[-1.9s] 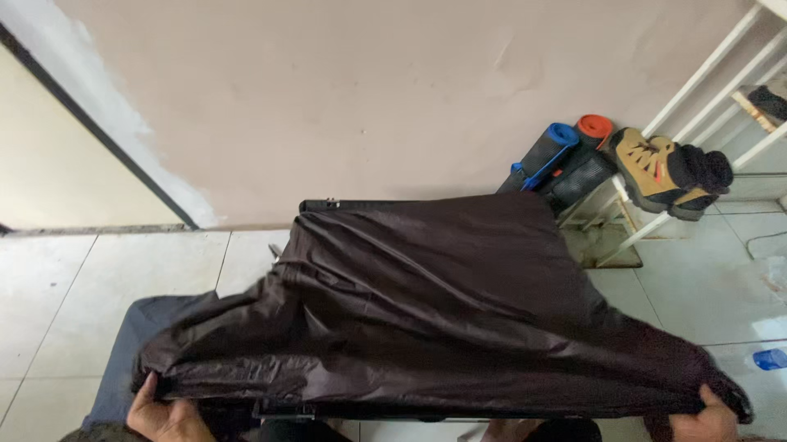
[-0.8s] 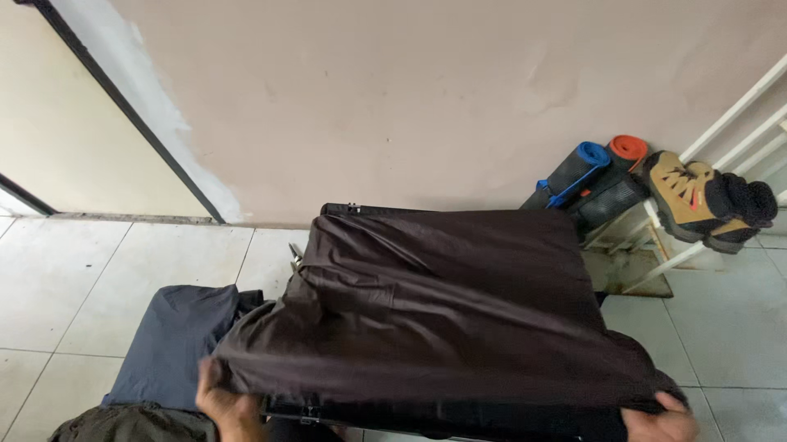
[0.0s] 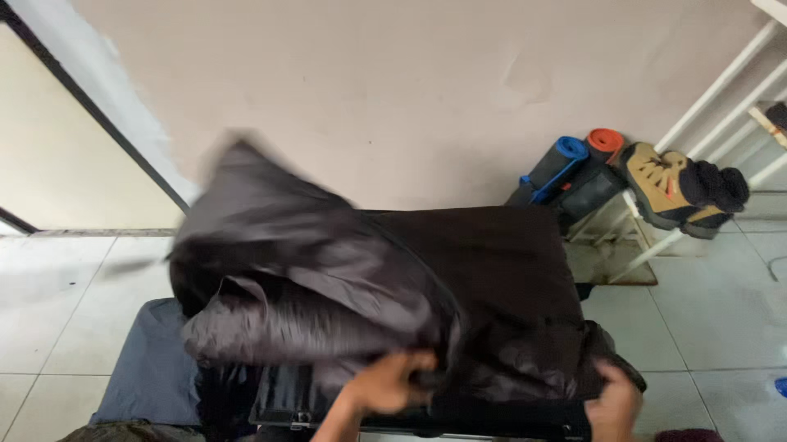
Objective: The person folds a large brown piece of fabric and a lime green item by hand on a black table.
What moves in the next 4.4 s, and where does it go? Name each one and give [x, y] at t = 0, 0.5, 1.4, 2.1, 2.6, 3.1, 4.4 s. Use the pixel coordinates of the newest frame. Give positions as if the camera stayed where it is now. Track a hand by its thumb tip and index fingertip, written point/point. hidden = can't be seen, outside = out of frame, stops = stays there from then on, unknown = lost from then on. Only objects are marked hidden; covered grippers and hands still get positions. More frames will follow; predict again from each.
brown sleeping bag with lime green lining: [393, 295] [428, 319] [415, 320] [413, 319] [417, 327] [417, 304] [430, 316]
left hand: [419, 391]/[429, 377] [360, 441]/[351, 430] [420, 407]/[407, 401] [423, 341]/[421, 334] [479, 395]/[480, 390] [353, 368]/[342, 366] [262, 380]/[256, 368]
right hand: [608, 376]/[606, 358] [648, 355]/[640, 364] [470, 365]/[476, 344] [457, 362]/[479, 327] [488, 330]/[485, 339] [576, 249]/[580, 246] [624, 358]/[632, 355]

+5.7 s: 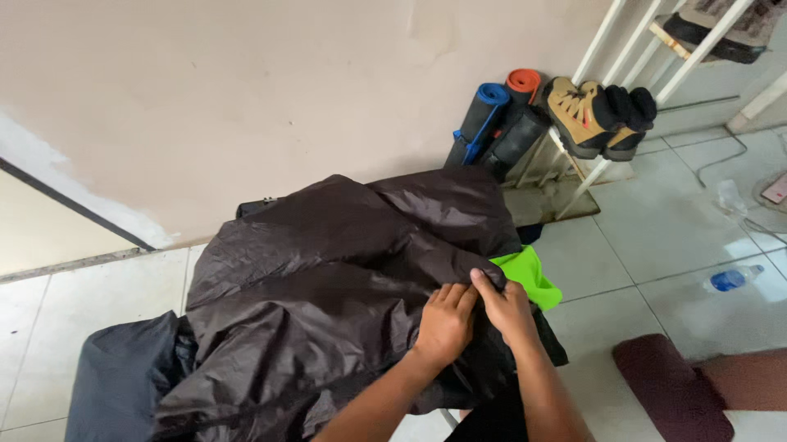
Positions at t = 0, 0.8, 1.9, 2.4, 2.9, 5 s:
brown sleeping bag with lime green lining: [357, 301] [384, 282] [379, 286] [370, 249] [389, 222] [360, 309]
left hand: [472, 307]/[476, 292] [222, 420]/[212, 409] outside [206, 305]/[203, 287] [190, 323]/[181, 325] outside/[151, 421]
right hand: [477, 272]/[484, 297] [552, 248]/[554, 253] [565, 315]/[578, 300] [535, 232]/[539, 211] [551, 302]/[556, 267] [543, 371]/[539, 338]

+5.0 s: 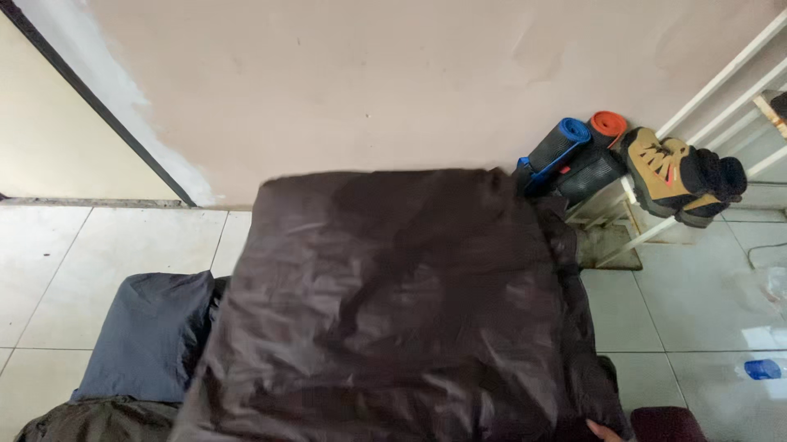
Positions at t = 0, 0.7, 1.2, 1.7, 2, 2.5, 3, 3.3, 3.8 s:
brown sleeping bag with lime green lining: [400, 313] [410, 227] [402, 313] [411, 316] [417, 308] [421, 315] [422, 311] [419, 301] [429, 281]
left hand: [198, 430]/[177, 375] [115, 251]/[124, 228] unknown
right hand: [576, 421]/[576, 385] [674, 258]/[696, 231] [574, 407]/[584, 387] [558, 394]/[575, 369] [523, 334]/[541, 348] [566, 372]/[576, 381] [508, 342]/[518, 321] [446, 337]/[446, 303] [452, 283]/[459, 254]

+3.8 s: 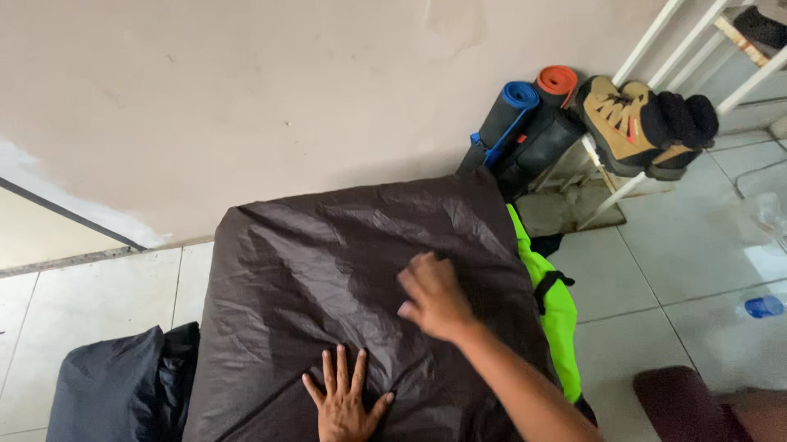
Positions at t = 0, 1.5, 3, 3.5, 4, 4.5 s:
brown sleeping bag with lime green lining: [375, 313] [384, 330] [381, 326] [372, 329] [374, 325] [377, 331]
left hand: [393, 394]/[361, 350] [396, 389]/[376, 356] [445, 364]/[421, 344] [454, 343]/[453, 333] [468, 331]/[470, 324] [474, 321]/[477, 321]
right hand: [401, 311]/[402, 277] [530, 388]/[530, 369] [524, 393]/[527, 372] [470, 341]/[482, 297] [520, 316]/[531, 307] [496, 364]/[512, 372]

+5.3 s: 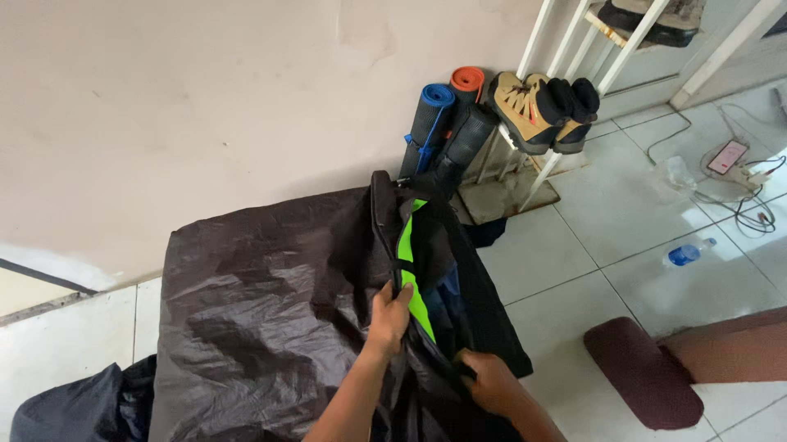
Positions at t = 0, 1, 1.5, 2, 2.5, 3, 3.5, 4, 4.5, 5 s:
brown sleeping bag with lime green lining: [314, 319] [307, 306] [304, 298] [329, 283] [324, 297] [315, 305] [322, 305] [323, 334] [302, 367] [287, 382]
left hand: [409, 283]/[410, 279] [459, 229]/[442, 229] [411, 214]/[411, 215] [437, 267]/[390, 237] [389, 321]/[390, 309] [413, 311]/[397, 291] [471, 316]/[454, 294] outside/[383, 416] [412, 412]/[400, 366] outside/[423, 383]

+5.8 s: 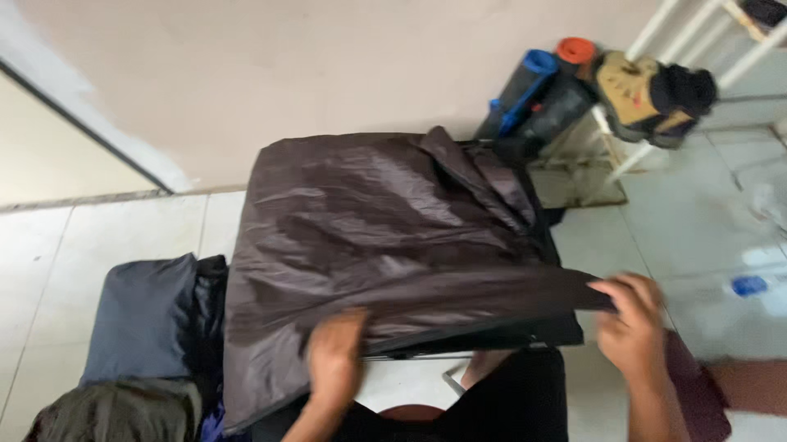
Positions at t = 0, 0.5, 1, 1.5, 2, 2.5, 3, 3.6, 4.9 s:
brown sleeping bag with lime green lining: [387, 258] [393, 263] [390, 265] [334, 123] [394, 250] [392, 235] [394, 264] [401, 254] [399, 244]
left hand: [354, 349]/[368, 316] [223, 400]/[184, 421] unknown
right hand: [613, 310]/[593, 286] [585, 339]/[600, 324] [565, 306]/[584, 278] [737, 82]/[732, 39] [563, 310]/[581, 296] [600, 282]/[603, 303] [586, 341]/[596, 352] [435, 314]/[439, 284] [497, 221]/[515, 205]

